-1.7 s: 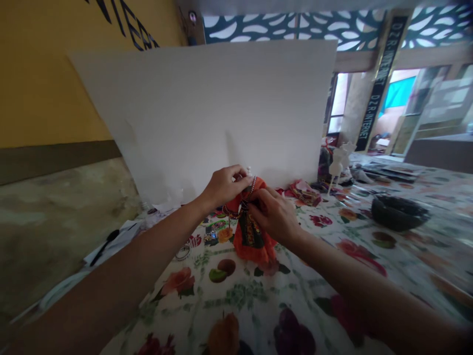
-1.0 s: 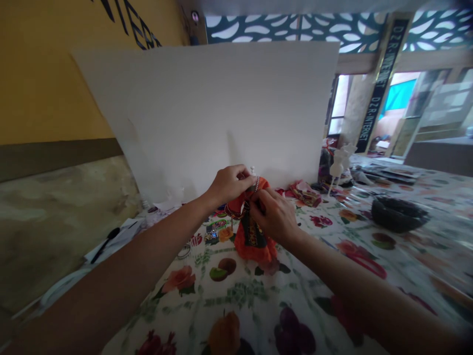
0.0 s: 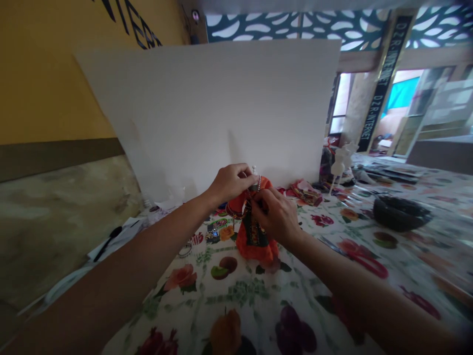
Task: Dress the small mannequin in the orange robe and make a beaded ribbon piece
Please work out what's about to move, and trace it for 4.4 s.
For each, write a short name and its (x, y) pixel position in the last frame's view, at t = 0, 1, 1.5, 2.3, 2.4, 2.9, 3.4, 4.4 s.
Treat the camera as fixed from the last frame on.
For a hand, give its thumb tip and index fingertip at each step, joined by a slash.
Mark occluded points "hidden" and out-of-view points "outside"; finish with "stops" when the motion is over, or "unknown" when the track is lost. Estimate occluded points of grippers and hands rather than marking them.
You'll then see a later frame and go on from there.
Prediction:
left hand: (257, 178)/(253, 182) (256, 178)/(251, 182) (256, 178)/(252, 182) (254, 175)/(249, 176) (255, 175)/(249, 174) (247, 189)/(241, 178) (255, 188)/(249, 174) (242, 183)/(239, 185)
right hand: (254, 200)/(256, 203) (263, 200)/(266, 200) (261, 199)/(262, 181) (282, 190)/(276, 181) (289, 190)/(282, 182) (286, 205)/(279, 206) (288, 196)/(276, 203) (273, 187)/(270, 191)

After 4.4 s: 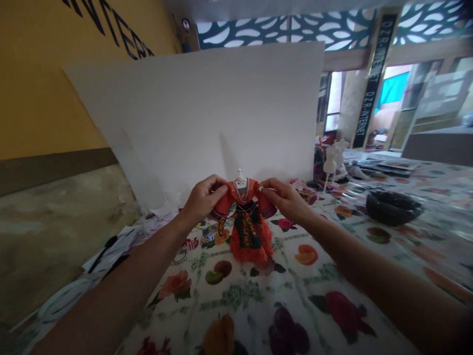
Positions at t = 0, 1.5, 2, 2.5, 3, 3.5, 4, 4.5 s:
purple beaded sash with yellow ribbon tails: (247, 215) (244, 217) (245, 215) (245, 215) (247, 215) (271, 263) stops
left hand: (230, 187)/(229, 189) (249, 183)/(248, 180) (249, 183)/(248, 180) (250, 183)/(248, 180) (251, 183)/(249, 180) (251, 184)/(250, 180) (251, 183)/(250, 180) (248, 182)/(246, 179)
right hand: (261, 189)/(259, 194) (253, 203)/(247, 202) (255, 206)/(249, 204) (255, 202)/(251, 202) (256, 201)/(253, 201) (256, 200)/(252, 200) (258, 202)/(254, 204) (277, 209)/(274, 211)

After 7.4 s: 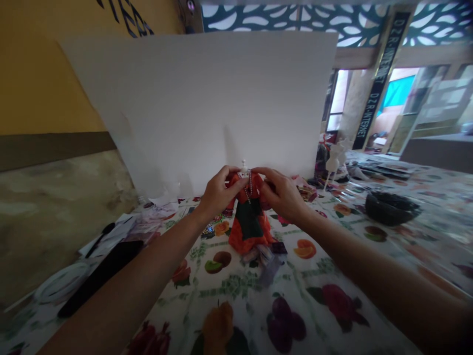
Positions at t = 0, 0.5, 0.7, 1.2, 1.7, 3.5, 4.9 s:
purple beaded sash with yellow ribbon tails: (270, 255) (270, 255) (270, 255) (270, 255) (278, 259) (274, 244) (277, 251)
left hand: (247, 179)/(243, 173) (237, 187)/(231, 177) (233, 198)/(227, 183) (248, 252)/(253, 240) (273, 259)/(276, 245) (287, 230)/(283, 228) (282, 262)/(278, 260)
right hand: (264, 185)/(251, 173) (276, 193)/(261, 178) (280, 202)/(267, 188) (284, 246)/(278, 239) (286, 246)/(285, 251) (302, 263)/(282, 261) (290, 231)/(287, 239)

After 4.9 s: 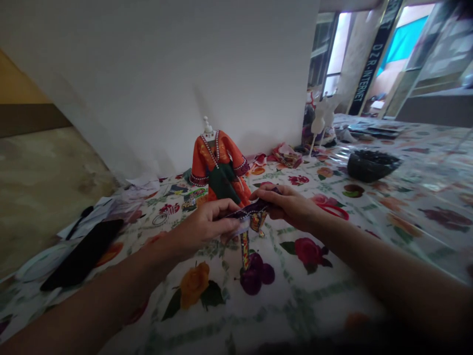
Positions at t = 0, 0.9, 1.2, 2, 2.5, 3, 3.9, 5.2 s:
purple beaded sash with yellow ribbon tails: (250, 215) (235, 236) (234, 239) (233, 248) (241, 249) (246, 269) (246, 271) (258, 269)
left hand: (245, 222)/(243, 221) (233, 233)/(233, 227) (237, 228)/(232, 233) unknown
right hand: (256, 192)/(256, 201) (243, 238)/(251, 233) (242, 238)/(250, 232) (251, 239)/(236, 225) (264, 243)/(247, 233) (260, 244)/(247, 236) (260, 250)/(258, 251) (258, 251)/(256, 252)

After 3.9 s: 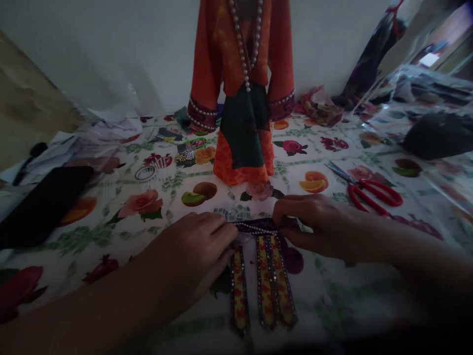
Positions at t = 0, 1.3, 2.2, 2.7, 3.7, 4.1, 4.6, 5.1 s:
purple beaded sash with yellow ribbon tails: (256, 247) (266, 242) (269, 241) (271, 242) (257, 234) (260, 232) stops
left hand: (230, 247)/(235, 248) (264, 261)/(267, 238) (269, 265)/(272, 236) (268, 264)/(269, 240) (262, 280)/(267, 252) (258, 262)/(257, 235) stops
right hand: (286, 231)/(284, 233) (282, 232)/(281, 233) (278, 221)/(276, 222) (278, 234)/(280, 233) (275, 215)/(277, 219) (275, 215)/(275, 220) (276, 218)/(276, 223) (279, 218)/(277, 223)

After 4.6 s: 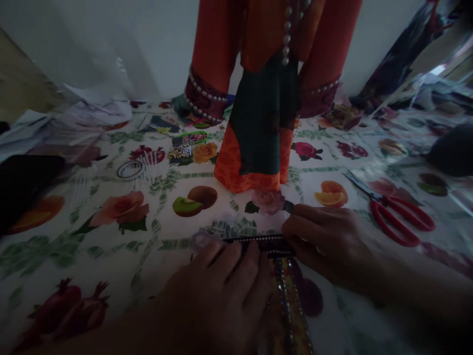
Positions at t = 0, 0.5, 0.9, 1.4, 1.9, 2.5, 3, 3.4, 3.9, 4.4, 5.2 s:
left hand: (268, 301)/(267, 262) (271, 297)/(267, 257) (270, 295)/(269, 258) (266, 295)/(267, 261) (265, 290)/(267, 260) (267, 294)/(268, 260) (264, 290)/(268, 260) (266, 294)/(271, 261) (268, 290)/(270, 259) (268, 292)/(271, 260) (265, 294)/(267, 258)
right hand: (291, 240)/(290, 246) (294, 240)/(290, 245) (297, 238)/(297, 242) (297, 242)/(284, 241) (293, 239)/(288, 243) (295, 242)/(286, 243) (296, 243)/(278, 240) (303, 243)/(278, 239) (297, 239)/(290, 240) (297, 238)/(289, 238) (311, 258)/(289, 253)

